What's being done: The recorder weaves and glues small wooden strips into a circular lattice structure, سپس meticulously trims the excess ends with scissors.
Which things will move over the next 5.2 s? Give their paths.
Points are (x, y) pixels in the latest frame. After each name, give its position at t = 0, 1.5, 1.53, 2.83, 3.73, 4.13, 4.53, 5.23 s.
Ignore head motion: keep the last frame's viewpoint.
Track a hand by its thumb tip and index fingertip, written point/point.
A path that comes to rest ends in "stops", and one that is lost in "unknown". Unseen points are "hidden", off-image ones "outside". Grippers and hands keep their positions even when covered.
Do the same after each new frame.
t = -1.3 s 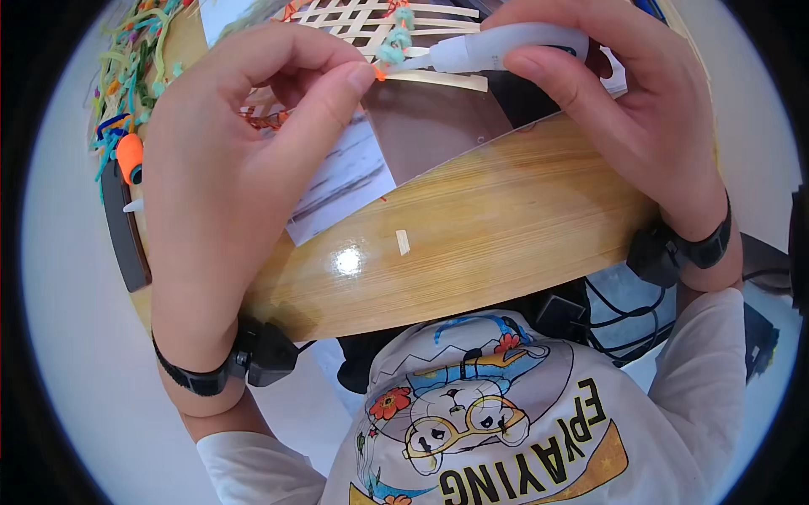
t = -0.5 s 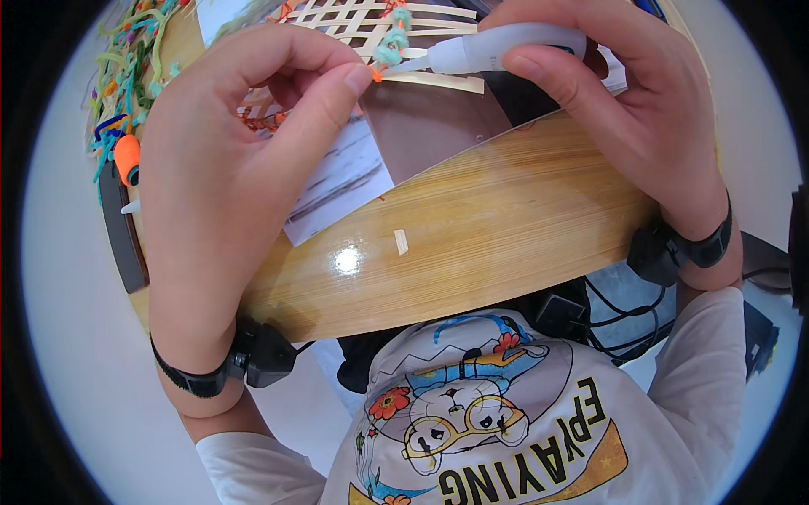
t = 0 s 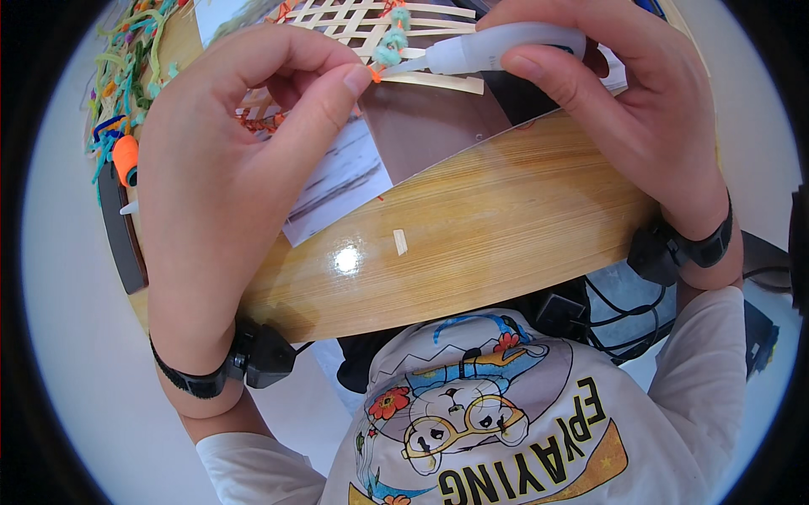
white glue bottle: (503, 47) outside outside outside (506, 40) (510, 56) (516, 54) (479, 146)
white pointed glue cap: (130, 208) hidden hidden hidden outside (437, 14) (450, 15) (209, 77)
round woven wooden lattice: (341, 25) (322, 16) stops
left hand: (354, 80)/(338, 83) (308, 81)/(291, 69) (256, 69)/(246, 58) (132, 217)/(127, 201) outside (379, 25)/outside (394, 26)/outside (212, 93)/(228, 45)
right hand: (513, 73)/(508, 36) outside outside outside (546, 48)/(480, 29) (543, 63)/(483, 50) (545, 61)/(498, 30) (507, 139)/(442, 123)

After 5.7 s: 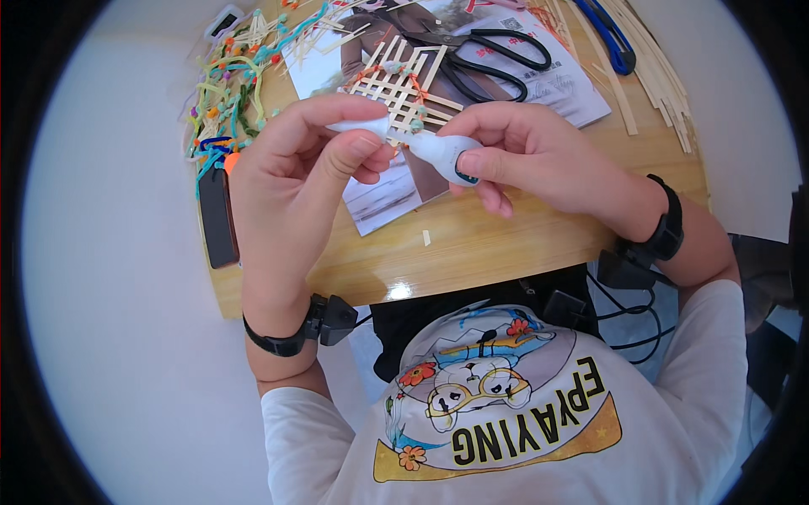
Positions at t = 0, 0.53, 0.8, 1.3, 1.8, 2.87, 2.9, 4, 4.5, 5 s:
white glue bottle: (447, 155) (468, 144) (470, 168) (479, 143) (465, 144) (452, 168) (453, 170) (178, 207) (181, 214) (194, 205)
white pointed glue cap: (365, 126) (406, 138) (420, 165) (415, 137) (415, 114) (490, 154) (491, 156) hidden hidden hidden
left hand: (367, 131)/(372, 109) (413, 148)/(413, 128) (412, 165)/(420, 148) (433, 143)/(429, 119) (447, 156)/(435, 128) (480, 190)/(458, 165) (481, 192)/(456, 167) (192, 199)/(185, 205) (193, 203)/(178, 209) (342, 153)/(338, 132)
right hand: (460, 160)/(434, 158) (475, 147)/(455, 133) (481, 166)/(458, 165) (489, 145)/(470, 124) (465, 153)/(451, 132) (506, 162)/(495, 141) (507, 165)/(495, 143) (502, 128)/(478, 108) (500, 150)/(476, 129) (488, 131)/(471, 112)

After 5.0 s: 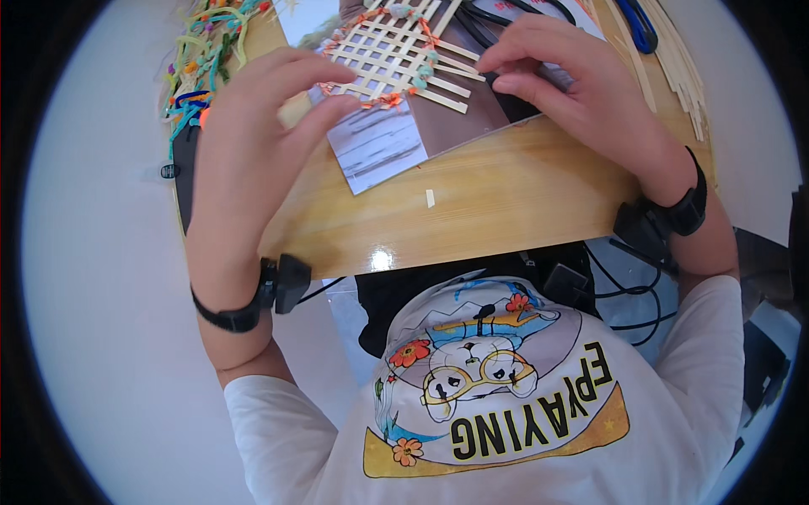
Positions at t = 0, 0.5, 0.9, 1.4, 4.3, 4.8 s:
round woven wooden lattice: (378, 56) (383, 52) (446, 47) (450, 61) (454, 54) (440, 56)
left hand: (339, 101)/(337, 77) (381, 102)/(371, 91) (417, 94)/(402, 70) (412, 95)/(422, 64) (408, 89)/(423, 59) (403, 91)/(419, 68)
right hand: (510, 89)/(493, 66) (490, 124)/(430, 19) (494, 74)/(474, 42) (481, 101)/(475, 70) unknown

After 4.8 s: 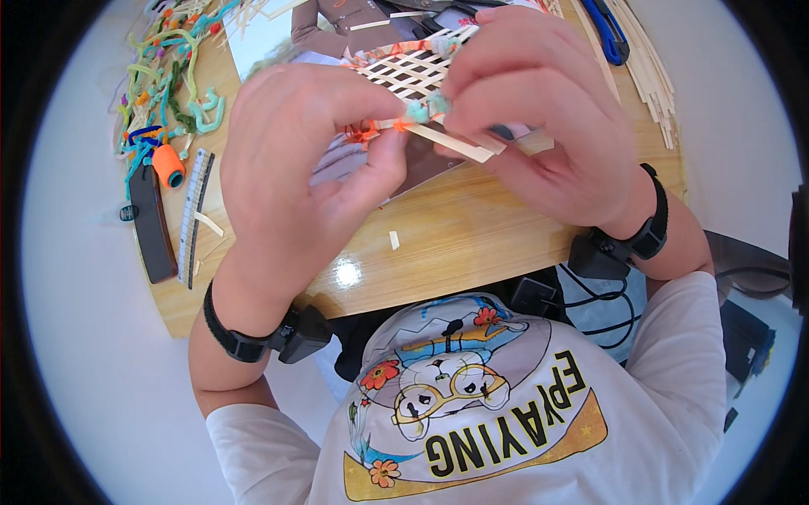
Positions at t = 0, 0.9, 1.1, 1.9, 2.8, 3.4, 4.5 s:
round woven wooden lattice: (398, 83) (402, 84) (402, 79) (383, 80) (365, 94) (347, 106) (307, 40)
left hand: (358, 127)/(375, 105) (383, 134)/(391, 110) (380, 126)/(387, 100) (377, 152)/(379, 123) (373, 156)/(378, 133) (270, 75)/(257, 72) (236, 43)/(220, 47)

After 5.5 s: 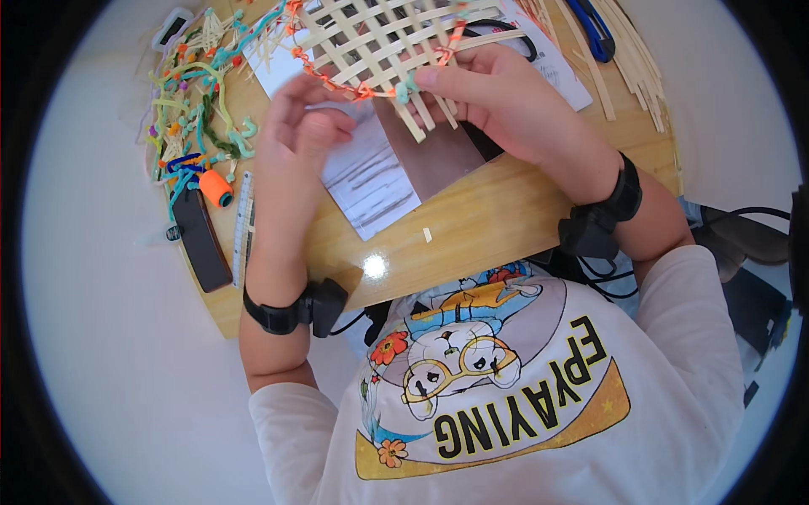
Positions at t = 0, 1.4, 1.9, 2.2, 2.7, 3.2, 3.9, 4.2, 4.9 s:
round woven wooden lattice: (374, 30) (376, 61) (380, 60) (379, 61) (376, 58) (376, 62) stops
left hand: (331, 104)/(317, 73) (389, 151)/(371, 119) (391, 155)/(371, 115) (390, 155)/(371, 115) (391, 152)/(375, 115) (387, 151)/(371, 112) (388, 149)/(368, 109) (387, 149)/(366, 107) (390, 151)/(375, 115)
right hand: (421, 78)/(402, 81) (410, 147)/(408, 125) (411, 147)/(418, 127) (408, 147)/(415, 131) (409, 147)/(413, 122) (407, 146)/(407, 128) (407, 144)/(410, 126) (405, 149)/(405, 130) (407, 146)/(413, 130)

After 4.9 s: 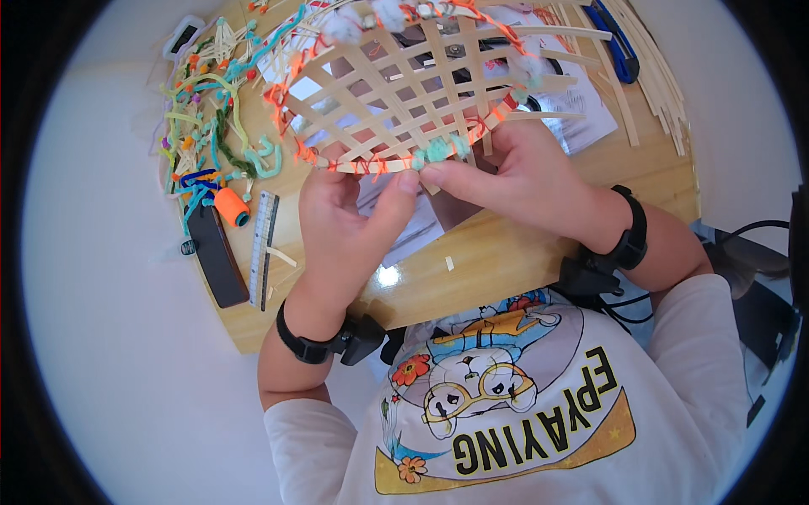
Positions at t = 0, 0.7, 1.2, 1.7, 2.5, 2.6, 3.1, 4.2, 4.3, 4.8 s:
round woven wooden lattice: (398, 88) (395, 87) (390, 88) (392, 81) (387, 88) (377, 83) (394, 122) (330, 97) (330, 96) (341, 104)
black scissors: hidden hidden hidden (483, 69) hidden hidden hidden (468, 70) (469, 68) (507, 6)
left hand: (413, 183)/(397, 143) (406, 176)/(383, 136) (405, 177)/(384, 133) (407, 162)/(386, 128) (335, 122)/(366, 128) (343, 126)/(365, 125) (347, 126)/(340, 103) (302, 133)/(303, 112) stops
right hand: (431, 179)/(435, 157) (430, 175)/(429, 154) (427, 174)/(425, 158) (429, 162)/(424, 145) (466, 67)/(427, 81) (469, 73)/(432, 72) (470, 67)/(449, 61) (510, 93)/(490, 41) (512, 93)/(492, 42) (512, 104)/(487, 0)

